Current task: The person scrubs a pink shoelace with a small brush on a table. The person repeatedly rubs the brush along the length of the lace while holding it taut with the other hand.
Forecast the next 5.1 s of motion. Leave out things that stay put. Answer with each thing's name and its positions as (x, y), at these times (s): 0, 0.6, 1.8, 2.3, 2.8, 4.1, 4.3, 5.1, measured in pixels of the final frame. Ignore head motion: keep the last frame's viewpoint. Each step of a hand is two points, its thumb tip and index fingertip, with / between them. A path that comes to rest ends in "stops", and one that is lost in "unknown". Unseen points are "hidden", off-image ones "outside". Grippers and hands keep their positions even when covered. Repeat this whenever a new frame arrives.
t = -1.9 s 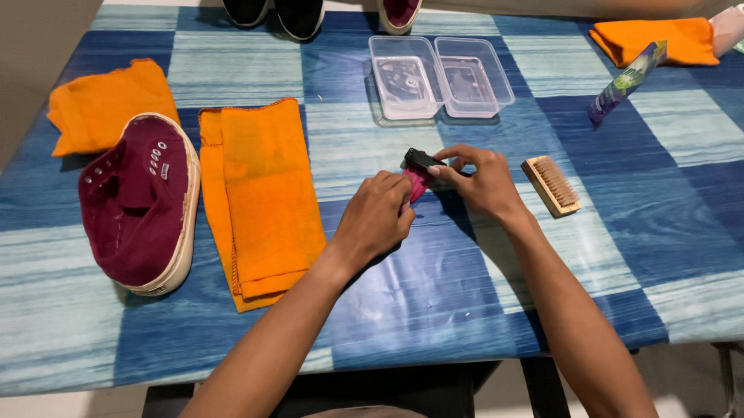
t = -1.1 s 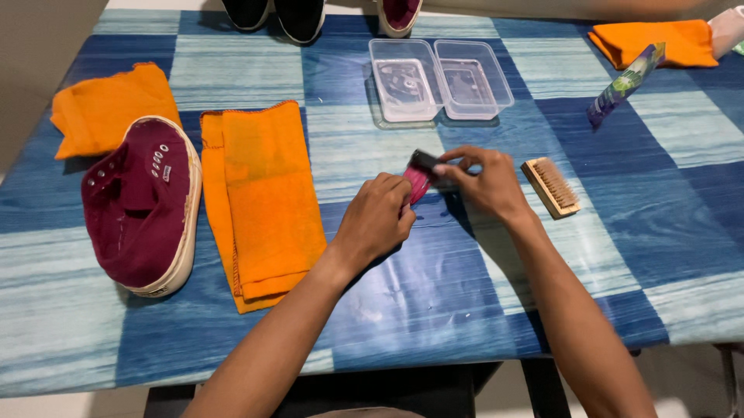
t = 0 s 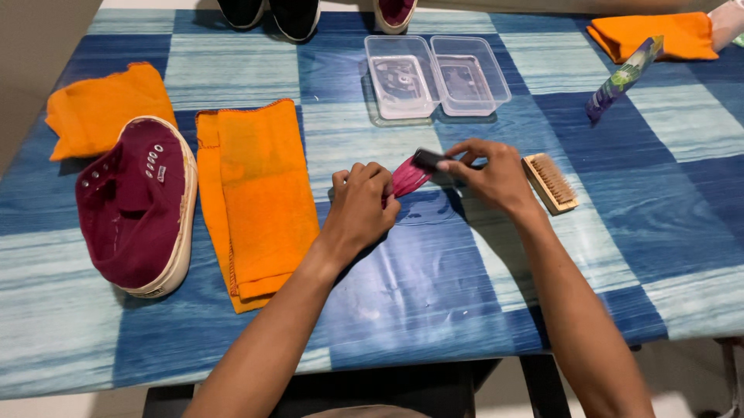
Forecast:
small black brush: (445, 164) (456, 155) (436, 180) (440, 172) (454, 158) (428, 174) (444, 158) (446, 158)
right hand: (444, 166)/(447, 153) (452, 161)/(456, 148) (434, 183)/(435, 169) (438, 176)/(440, 164) (453, 162)/(459, 151) (426, 179)/(430, 167) (438, 162)/(449, 153) (438, 162)/(450, 152)

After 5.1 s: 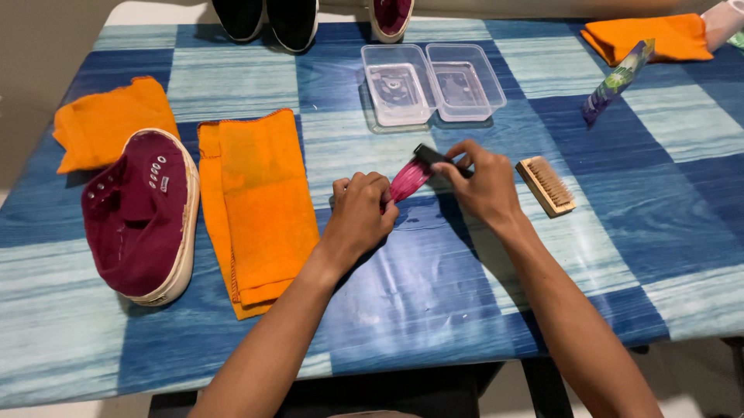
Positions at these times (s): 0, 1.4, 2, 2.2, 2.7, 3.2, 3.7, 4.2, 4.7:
small black brush: (444, 163) (441, 168) (446, 170) (448, 176) (458, 165) (455, 163) (428, 182) (437, 168) (444, 160)
right hand: (436, 167)/(448, 157) (440, 171)/(444, 161) (444, 177)/(445, 161) (449, 183)/(447, 168) (458, 170)/(461, 155) (453, 169)/(454, 155) (426, 187)/(428, 173) (433, 170)/(440, 160) (440, 164)/(448, 156)

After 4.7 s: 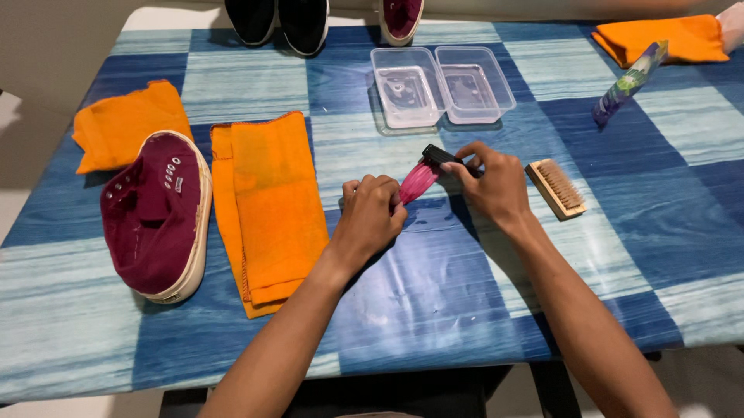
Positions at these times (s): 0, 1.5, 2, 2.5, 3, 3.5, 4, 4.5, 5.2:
small black brush: (452, 163) (451, 169) (461, 162) (436, 183) (442, 173) (436, 185) (450, 171) (434, 187) (449, 172)
right hand: (449, 167)/(457, 158) (448, 171)/(453, 161) (458, 168)/(463, 155) (435, 191)/(436, 174) (440, 177)/(445, 167) (433, 193)/(435, 177) (448, 176)/(454, 164) (432, 193)/(434, 179) (445, 177)/(452, 166)

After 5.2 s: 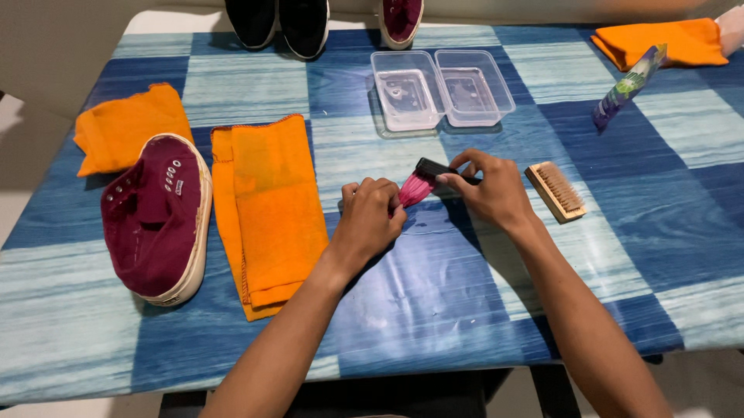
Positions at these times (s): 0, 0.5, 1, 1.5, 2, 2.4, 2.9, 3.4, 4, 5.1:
small black brush: (449, 174) (436, 184) (435, 185) (447, 173) (441, 179) (450, 177) (452, 177) (451, 189) (446, 193) (463, 182)
left hand: (398, 212)/(395, 214) (399, 211)/(396, 214) (398, 211)/(395, 214) (398, 211)/(395, 214) (399, 212)/(395, 214) (400, 212)/(395, 216) (405, 205)/(395, 214) (401, 212)/(413, 207) stops
right hand: (445, 179)/(452, 168) (433, 192)/(435, 179) (434, 192)/(436, 178) (440, 179)/(449, 166) (437, 183)/(444, 173) (449, 184)/(451, 171) (449, 185)/(448, 170) (447, 199)/(447, 183) (439, 202)/(440, 185) (458, 193)/(457, 174)

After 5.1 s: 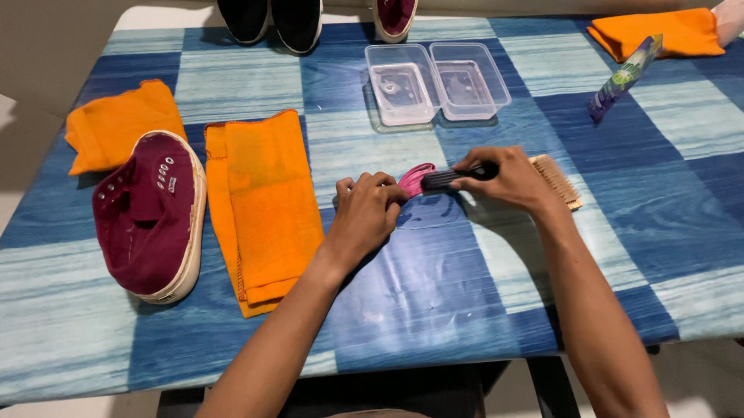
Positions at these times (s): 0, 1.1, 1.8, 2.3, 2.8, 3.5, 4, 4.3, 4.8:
small black brush: (459, 175) (467, 167) (453, 161) (457, 150) (430, 174) (449, 165) (453, 182) stops
left hand: (392, 203)/(407, 203) (392, 204)/(406, 204) (394, 206)/(407, 206) (394, 206)/(405, 203) (400, 207)/(397, 194) (432, 234)/(425, 217) (417, 213)/(415, 209) stops
right hand: (454, 186)/(453, 167) (464, 174)/(462, 155) (447, 167)/(450, 152) (454, 153)/(459, 140) (444, 188)/(439, 135) (448, 166)/(441, 156) (445, 188)/(442, 176) stops

